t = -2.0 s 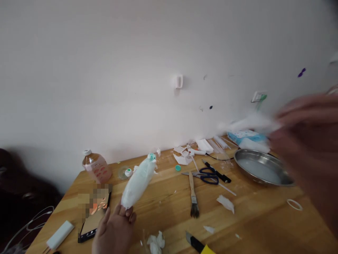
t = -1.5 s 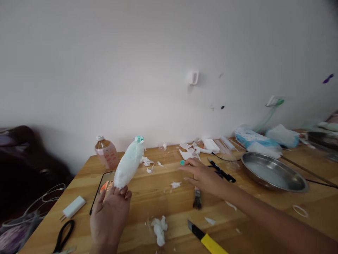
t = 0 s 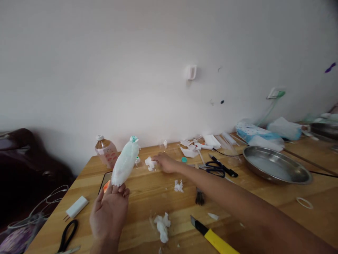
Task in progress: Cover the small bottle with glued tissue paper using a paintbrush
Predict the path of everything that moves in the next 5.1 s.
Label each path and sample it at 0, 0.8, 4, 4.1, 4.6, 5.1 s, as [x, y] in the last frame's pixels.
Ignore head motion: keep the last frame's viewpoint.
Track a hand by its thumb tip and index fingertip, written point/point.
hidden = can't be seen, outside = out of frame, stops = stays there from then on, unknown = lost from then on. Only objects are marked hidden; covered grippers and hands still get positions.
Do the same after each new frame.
small tissue-covered bottle: [126, 162] [127, 162] [128, 163] [129, 162] [116, 154] [136, 155]
crumpled white tissue piece: [151, 164] [173, 161] stops
triangular white tissue sheet: [189, 152] [188, 150] [189, 168] stops
left hand: [106, 190]/[109, 186] [107, 189]/[110, 185] [108, 189]/[112, 187] [109, 189]/[112, 187] [97, 179]/[98, 176] [122, 167]/[127, 166]
right hand: [155, 167]/[154, 161] [183, 146]/[182, 143] [201, 141]/[203, 139] [197, 143]/[198, 144] outside outside/[130, 253]

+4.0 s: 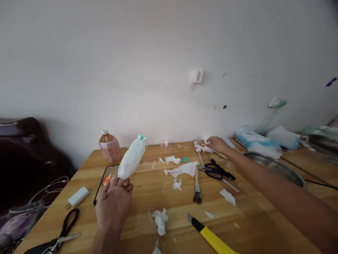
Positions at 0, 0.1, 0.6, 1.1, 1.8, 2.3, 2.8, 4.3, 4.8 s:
small tissue-covered bottle: [132, 157] [133, 156] [122, 147] [139, 151] [137, 139] [141, 119] [137, 119] hidden hidden
rectangular white tissue strip: hidden hidden outside outside outside outside outside [189, 174] [185, 172]
left hand: [112, 180]/[116, 178] [112, 180]/[116, 178] [104, 169]/[105, 166] [126, 160]/[130, 160] [126, 159]/[125, 152] [126, 137]/[127, 131] [118, 139]/[120, 135] unknown
right hand: [202, 142]/[204, 141] [198, 144]/[199, 145] [130, 247]/outside outside/[129, 242] outside unknown

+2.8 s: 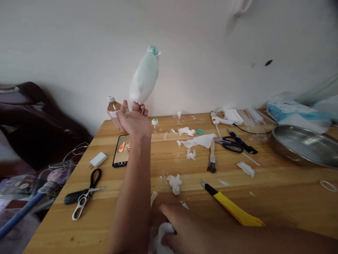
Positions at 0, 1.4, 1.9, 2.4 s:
rectangular white tissue strip: [165, 237] [214, 145] [209, 142] [205, 146]
right hand: [169, 248]/[150, 228] [220, 142]/[212, 144] [213, 136]/[208, 140] [215, 146]/[210, 150]

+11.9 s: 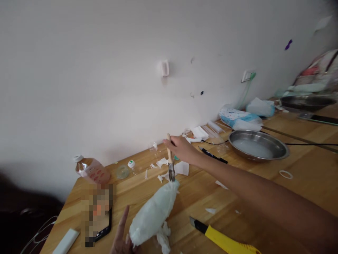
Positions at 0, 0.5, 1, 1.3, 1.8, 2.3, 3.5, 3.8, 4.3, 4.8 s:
small tissue-covered bottle: [154, 213] [139, 208] [123, 202] [117, 197] [114, 204] [64, 217] [103, 201] [107, 200] [117, 201] [94, 203]
wooden-handled paintbrush: [171, 159] [174, 163] [173, 163] [159, 166] [153, 170] [172, 166] [159, 161] [151, 204] [153, 175] [163, 163]
right hand: [163, 140]/[172, 149] [175, 148]/[180, 156] [190, 149]/[185, 159] [179, 155]/[172, 165] [167, 161]/[161, 171] [192, 156]/[184, 163] [172, 154]/[166, 160] [164, 217]/[160, 203] [171, 163]/[162, 166] [178, 156]/[171, 159]

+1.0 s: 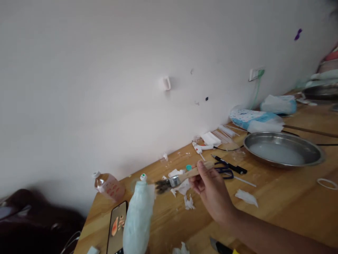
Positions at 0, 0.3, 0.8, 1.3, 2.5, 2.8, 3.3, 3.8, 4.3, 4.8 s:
small tissue-covered bottle: [138, 219] [133, 213] [130, 220] [87, 234] [119, 218] [123, 216] [132, 217] [112, 219] [123, 221] [123, 226]
wooden-handled paintbrush: [182, 178] [169, 182] [164, 186] [181, 181] [169, 176] [162, 226] [163, 192] [173, 177] [163, 183] [158, 184]
left hand: [121, 219]/[125, 210] [110, 177]/[114, 173] [110, 170]/[114, 165] [106, 169]/[111, 165] [104, 180]/[109, 174] [98, 177]/[103, 173] [105, 175]/[110, 169] [106, 181]/[112, 176] [109, 175]/[116, 172] [110, 173]/[117, 172]
right hand: [199, 163]/[195, 172] [187, 169]/[182, 180] [177, 175]/[172, 186] [200, 171]/[194, 177] [181, 168]/[176, 175] [177, 240]/[170, 226] [180, 178]/[172, 182] [187, 170]/[181, 172] [185, 167]/[176, 172] [173, 169]/[168, 178]

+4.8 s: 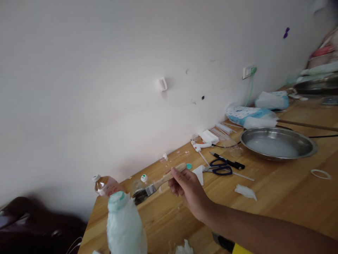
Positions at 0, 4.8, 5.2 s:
wooden-handled paintbrush: [160, 183] [201, 173] [208, 177]
right hand: [173, 168]/[169, 177] [212, 153]/[209, 163] [213, 162]/[209, 172]

